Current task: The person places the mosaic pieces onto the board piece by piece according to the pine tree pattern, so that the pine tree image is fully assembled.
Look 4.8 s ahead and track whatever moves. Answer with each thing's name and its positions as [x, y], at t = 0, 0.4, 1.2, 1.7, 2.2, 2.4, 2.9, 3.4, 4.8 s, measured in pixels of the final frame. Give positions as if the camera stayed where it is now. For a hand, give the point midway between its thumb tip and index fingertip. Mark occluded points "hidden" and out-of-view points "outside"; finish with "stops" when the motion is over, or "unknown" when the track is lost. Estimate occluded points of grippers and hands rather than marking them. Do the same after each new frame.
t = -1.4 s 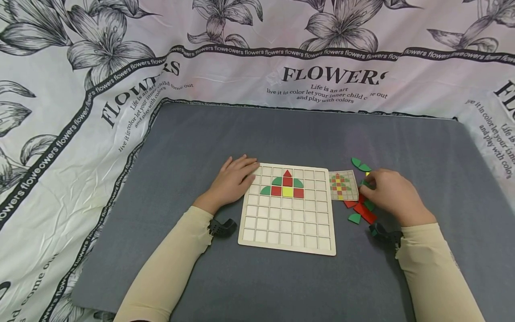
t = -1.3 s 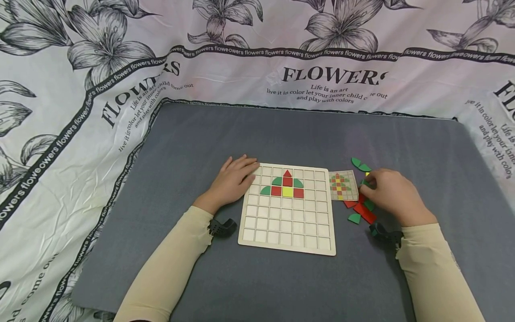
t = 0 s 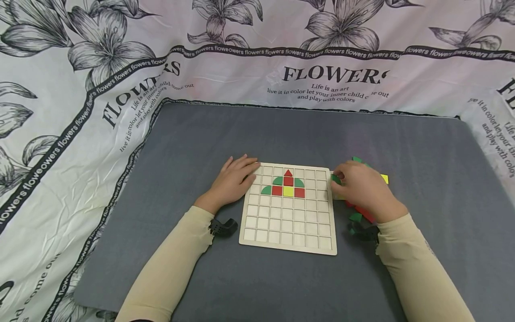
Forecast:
green quarter-circle tile: [336, 180] [321, 186] [311, 193] stops
right hand: [338, 179] [324, 188] [313, 195] [312, 195] [313, 194] [313, 195] [313, 195] [321, 187] [365, 172]

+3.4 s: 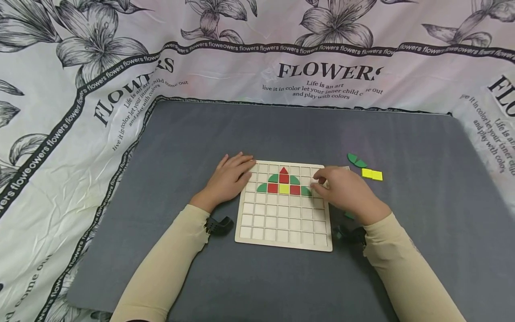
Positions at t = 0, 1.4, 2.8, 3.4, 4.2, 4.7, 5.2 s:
right hand: [317, 184] [360, 169] [364, 175] [356, 189] [356, 193] [362, 193] [353, 189]

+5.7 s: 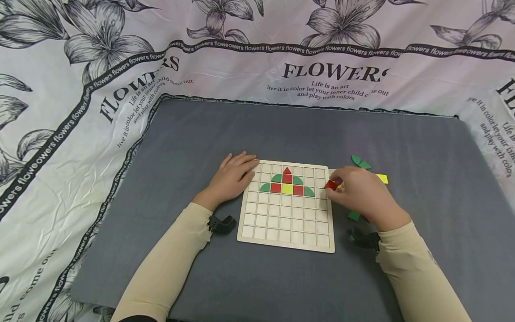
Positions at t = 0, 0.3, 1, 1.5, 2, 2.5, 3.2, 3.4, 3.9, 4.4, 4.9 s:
red square tile: [332, 185] [320, 186] [302, 191] [290, 198] [287, 199] stops
right hand: [333, 189] [323, 190] [303, 195] [292, 201] [290, 202] [288, 202] [297, 201] [306, 201] [327, 201] [345, 202] [356, 203]

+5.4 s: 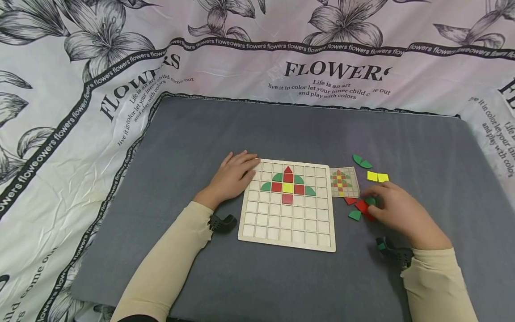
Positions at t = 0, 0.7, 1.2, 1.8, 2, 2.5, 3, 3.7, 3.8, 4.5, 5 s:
green quarter-circle tile: [371, 201] [375, 200] [376, 200] [375, 198] [367, 198] [348, 195] [328, 191] [306, 197] [305, 198] [301, 201] [299, 199]
right hand: [367, 202] [374, 199] [374, 199] [370, 198] [363, 198] [349, 195] [330, 192] [305, 197] [305, 198] [302, 202] [300, 202]

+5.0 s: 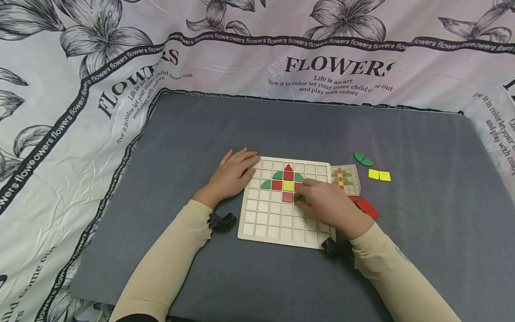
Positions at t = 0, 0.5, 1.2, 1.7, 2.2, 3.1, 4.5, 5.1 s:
green quarter-circle tile: hidden hidden hidden hidden hidden [355, 211] [328, 206] [305, 201]
right hand: [300, 201] [302, 202] [324, 200] [339, 198] [351, 206] [358, 214] [333, 209] [313, 204]

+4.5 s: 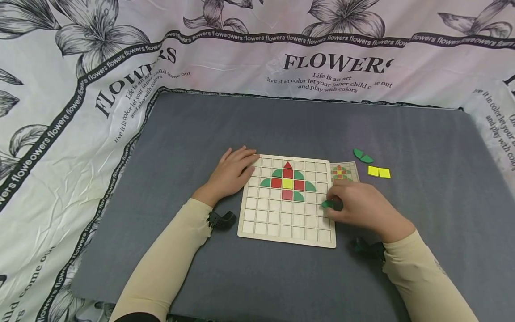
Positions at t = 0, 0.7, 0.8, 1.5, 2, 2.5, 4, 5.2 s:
green quarter-circle tile: [327, 204] [305, 199] [302, 197] [283, 192] [276, 194] stops
right hand: [332, 207] [312, 202] [308, 200] [291, 195] [286, 198] [281, 197] [279, 198] [304, 180]

